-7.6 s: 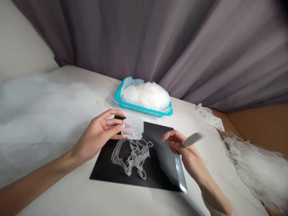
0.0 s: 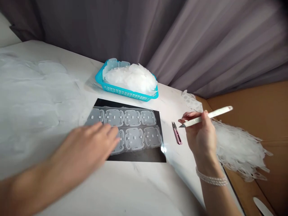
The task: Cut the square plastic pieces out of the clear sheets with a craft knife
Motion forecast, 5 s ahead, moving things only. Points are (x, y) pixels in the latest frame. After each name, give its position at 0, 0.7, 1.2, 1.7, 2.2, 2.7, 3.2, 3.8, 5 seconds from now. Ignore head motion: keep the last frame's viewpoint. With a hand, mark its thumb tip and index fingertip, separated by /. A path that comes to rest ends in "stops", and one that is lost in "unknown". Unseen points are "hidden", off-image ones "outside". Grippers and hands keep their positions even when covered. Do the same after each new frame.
white craft knife: (206, 117) (208, 127) (183, 123) (158, 123) (152, 133) (145, 136) (175, 125) (198, 129) (167, 127)
clear sheet of molded plastic squares: (123, 130) (120, 131) (122, 134) (120, 134) (118, 134) (118, 134) (116, 135) (117, 132) (114, 127)
square translucent plastic piece: (148, 118) (148, 117) (148, 117) (148, 117) (148, 117) (148, 117) (153, 116) (170, 122) (131, 133)
right hand: (205, 109)/(192, 117) (195, 116)/(193, 117) (164, 115)/(161, 115) (144, 118)/(141, 116) (143, 124)/(140, 122) (142, 124)/(138, 116) (162, 116)/(160, 112) (186, 120)/(185, 116) (159, 127)/(149, 131)

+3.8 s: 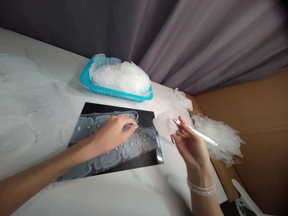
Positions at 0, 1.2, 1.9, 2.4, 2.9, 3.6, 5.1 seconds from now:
white craft knife: (194, 131) (168, 135) (173, 135) (173, 135) (167, 134) (174, 130) (178, 145)
square translucent plastic piece: (166, 124) (128, 140) (129, 141) (129, 141) (133, 147) (120, 137) hidden
left hand: (137, 124)/(139, 128) (113, 142)/(114, 125) (113, 142)/(118, 132) (113, 143)/(116, 122) (117, 149)/(120, 148) (114, 137)/(111, 144) (140, 109)/(152, 109)
right hand: (182, 123)/(181, 118) (159, 135)/(149, 140) (163, 133)/(154, 139) (162, 132)/(154, 138) (160, 132)/(151, 139) (167, 125)/(160, 131) (162, 135)/(155, 134)

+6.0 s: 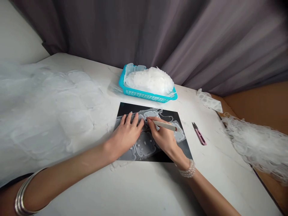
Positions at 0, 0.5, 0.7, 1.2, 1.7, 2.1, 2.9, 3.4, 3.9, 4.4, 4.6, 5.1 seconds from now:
white craft knife: (162, 125) (161, 133) (150, 138) (146, 130) (169, 127) (198, 123) (204, 130) (220, 134) (224, 133) (224, 132) (224, 131) (222, 131)
square translucent plastic piece: (152, 116) (152, 116) (152, 116) (152, 116) (161, 120) (171, 124) (167, 127) (167, 131) (161, 133) (161, 132) (161, 132) (160, 129)
left hand: (139, 128)/(142, 119) (138, 129)/(143, 119) (138, 130)/(143, 122) (136, 130)/(145, 122) (139, 129)/(145, 121) (157, 127)/(159, 120) (155, 123)/(156, 127) (155, 124)/(156, 114) (156, 128)/(160, 125) (153, 127)/(160, 125) (153, 127)/(160, 126) (150, 121)/(153, 125)
right hand: (150, 119)/(144, 119) (150, 124)/(145, 125) (147, 127)/(141, 124) (147, 120)/(141, 115) unknown

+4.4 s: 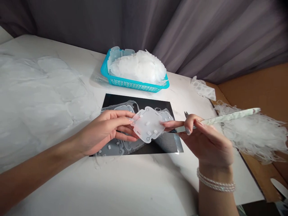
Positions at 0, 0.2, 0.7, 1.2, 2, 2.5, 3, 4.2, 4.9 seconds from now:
white craft knife: (214, 121) (213, 120) (211, 120) (222, 128) (237, 130) (191, 117) (191, 120) (148, 127) (146, 150)
square translucent plastic piece: (148, 124) (148, 124) (148, 121) (135, 130) hidden hidden hidden hidden hidden
square translucent plastic piece: (124, 109) (124, 109) (124, 109) (124, 109) (124, 109) (128, 122) (127, 115) (130, 116) (130, 116)
left hand: (136, 120)/(145, 117) (136, 119)/(145, 117) (134, 113)/(140, 117) (132, 126)/(138, 110) (126, 57)/(130, 35) (141, 114)/(146, 112) (133, 100)/(138, 95) (122, 142)/(129, 127) (122, 142)/(127, 128)
right hand: (194, 119)/(193, 136) (193, 119)/(191, 136) (188, 119)/(185, 133) (191, 131)/(179, 147) (212, 119)/(194, 127) (177, 109)/(165, 111) (174, 111)/(161, 110) (130, 123)/(125, 122) (132, 132)/(123, 129)

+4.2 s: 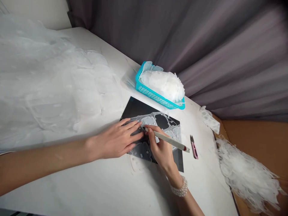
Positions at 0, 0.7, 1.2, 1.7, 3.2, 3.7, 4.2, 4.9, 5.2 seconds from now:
white craft knife: (166, 139) (159, 158) (144, 149) (212, 147) hidden (191, 155) (193, 147) (199, 147) (188, 164)
clear sheet of molded plastic squares: (146, 135) (145, 136) (146, 133) (147, 141) hidden (158, 141) stops
square translucent plastic piece: (148, 122) (148, 122) (148, 122) (185, 132) (150, 122) (151, 132) (152, 130) (156, 127) (148, 128)
left hand: (136, 143)/(144, 132) (136, 144)/(141, 132) (134, 143)/(140, 132) (135, 142)/(145, 130) (160, 121)/(158, 121) (158, 127)/(162, 125) (148, 120)/(160, 124) (146, 117)/(157, 125) (145, 115)/(147, 115)
right hand: (150, 130)/(144, 127) (148, 137)/(141, 132) (143, 135)/(137, 125) (203, 132)/(199, 131) unknown

